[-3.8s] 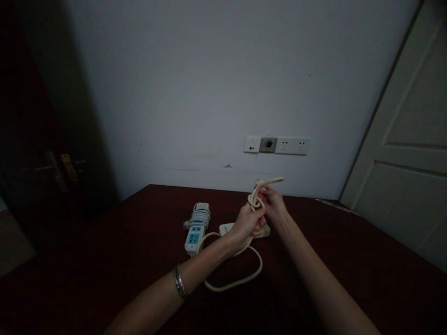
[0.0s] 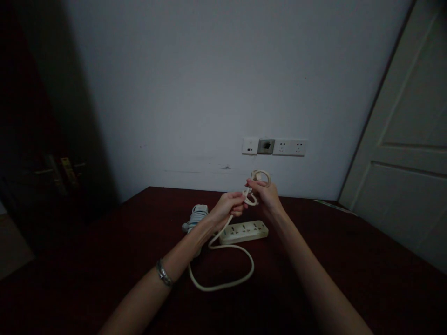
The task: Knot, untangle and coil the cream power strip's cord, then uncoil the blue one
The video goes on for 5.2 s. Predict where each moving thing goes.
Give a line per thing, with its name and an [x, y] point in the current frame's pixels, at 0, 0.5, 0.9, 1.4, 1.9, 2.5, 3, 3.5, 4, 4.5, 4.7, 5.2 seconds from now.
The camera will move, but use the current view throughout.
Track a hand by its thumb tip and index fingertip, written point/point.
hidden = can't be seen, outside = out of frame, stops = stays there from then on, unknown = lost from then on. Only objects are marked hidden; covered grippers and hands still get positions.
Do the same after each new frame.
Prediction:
cream power strip cord with plug: [230, 219] [232, 227] [237, 218] [242, 223] [260, 214] [277, 224] [262, 219] [241, 222] [253, 219] [263, 215] [268, 219] [293, 241]
left hand: [250, 196]/[249, 200] [251, 200]/[249, 198] [247, 210]/[259, 204] [252, 205]/[258, 210] [270, 217]/[269, 218] [283, 242]/[277, 252] [264, 211]/[270, 221] [251, 208]/[250, 197] [267, 228]/[266, 197] [268, 224]/[271, 221] [270, 230]/[276, 234] [294, 284]/[297, 287]
right hand: [246, 180]/[247, 185] [254, 183]/[254, 183] [253, 186]/[247, 178] [250, 188]/[247, 180] [264, 185]/[263, 180] [277, 181]/[274, 175] unknown

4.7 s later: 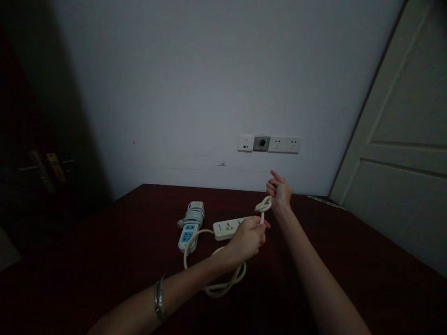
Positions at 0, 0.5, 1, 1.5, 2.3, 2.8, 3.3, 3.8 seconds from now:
cream power strip cord with plug: [263, 215] [286, 235] [268, 239] [256, 235] [278, 236] [256, 238] stops
left hand: [265, 225]/[270, 229] [286, 275]/[289, 278] [264, 222]/[267, 230] [267, 223]/[274, 237] [277, 253]/[276, 260] [253, 206]/[258, 218] [261, 219]/[263, 219] [262, 223]/[265, 226]
right hand: [270, 181]/[272, 172] [286, 185]/[288, 179] [283, 173]/[285, 161] [277, 174]/[278, 166] [270, 184]/[270, 177] [275, 179]/[277, 168] [280, 170]/[279, 160] [286, 168]/[286, 158]

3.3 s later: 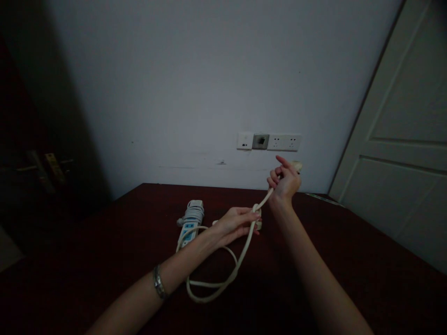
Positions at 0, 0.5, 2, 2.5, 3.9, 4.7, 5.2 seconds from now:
cream power strip cord with plug: [250, 235] [252, 236] [218, 225] [215, 226] [209, 219] [213, 235] [205, 224]
left hand: [259, 217]/[261, 216] [260, 221]/[263, 223] [235, 193]/[240, 190] [237, 199]/[245, 190] [227, 191]/[228, 197] [229, 221]/[232, 227] [230, 198]/[232, 205]
right hand: [278, 168]/[277, 157] [284, 166]/[284, 155] [239, 191]/[234, 184] [245, 186]/[244, 189] [230, 187]/[225, 184] [234, 191]/[232, 192] [234, 194]/[237, 195]

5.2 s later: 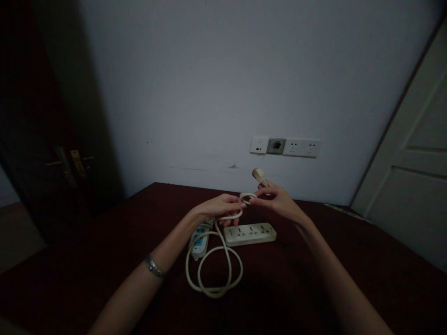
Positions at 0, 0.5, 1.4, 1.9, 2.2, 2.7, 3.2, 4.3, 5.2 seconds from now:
cream power strip cord with plug: [219, 231] [221, 233] [234, 242] [216, 217] [213, 211] [219, 220] [221, 212] [258, 218] [263, 200]
left hand: [247, 205]/[247, 213] [248, 207]/[241, 216] [250, 234]/[247, 245] [219, 185]/[219, 191] [217, 173]/[217, 177] [242, 192]/[246, 195] [232, 194]/[243, 185] [275, 215]/[281, 237] [268, 201]/[263, 221]
right hand: [250, 201]/[253, 202] [278, 177]/[271, 175] [334, 174]/[330, 170] [306, 189]/[301, 180] [272, 213]/[270, 215] [242, 235]/[253, 244] [251, 224]/[261, 235] [264, 169]/[258, 169] [288, 162]/[270, 164]

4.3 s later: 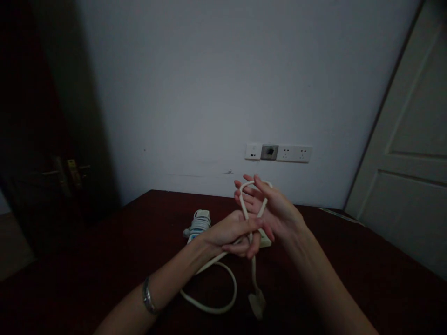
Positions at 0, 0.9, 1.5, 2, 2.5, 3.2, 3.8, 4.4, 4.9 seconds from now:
cream power strip cord with plug: [249, 223] [252, 205] [247, 214] [259, 181] [251, 194] [248, 189] stops
left hand: [263, 219]/[269, 241] [257, 207]/[253, 226] [246, 237]/[246, 241] [231, 156]/[234, 164] [255, 146]/[256, 155] [268, 173]/[237, 139] [268, 177]/[266, 145] [276, 142]/[266, 155] [243, 134]/[257, 146]
right hand: [253, 176]/[248, 176] [273, 169]/[258, 172] [338, 153]/[341, 160] [293, 163]/[295, 172] [235, 194]/[246, 182] [245, 193]/[241, 187] [232, 198]/[234, 198] [232, 194]/[248, 205] [240, 180]/[242, 197]

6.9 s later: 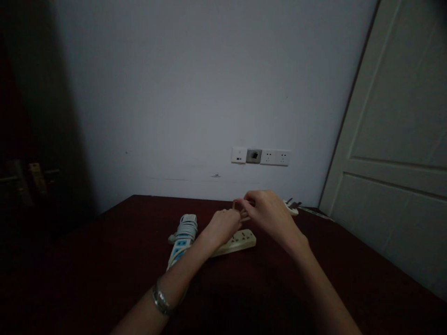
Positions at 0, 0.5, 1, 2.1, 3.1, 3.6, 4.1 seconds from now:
cream power strip cord with plug: [242, 217] [223, 191] [236, 201] [232, 211] [231, 206] [229, 207] [225, 203]
left hand: [238, 221]/[236, 221] [224, 196]/[224, 202] [234, 213]/[231, 221] [228, 211]/[234, 208] [235, 194]/[230, 188] [233, 207]/[241, 196] [226, 199]/[232, 195]
right hand: [242, 200]/[247, 207] [234, 212]/[229, 216] [249, 212]/[248, 216] [236, 205]/[243, 192] [235, 194]/[245, 183] [239, 192]/[252, 184] [245, 187]/[244, 189]

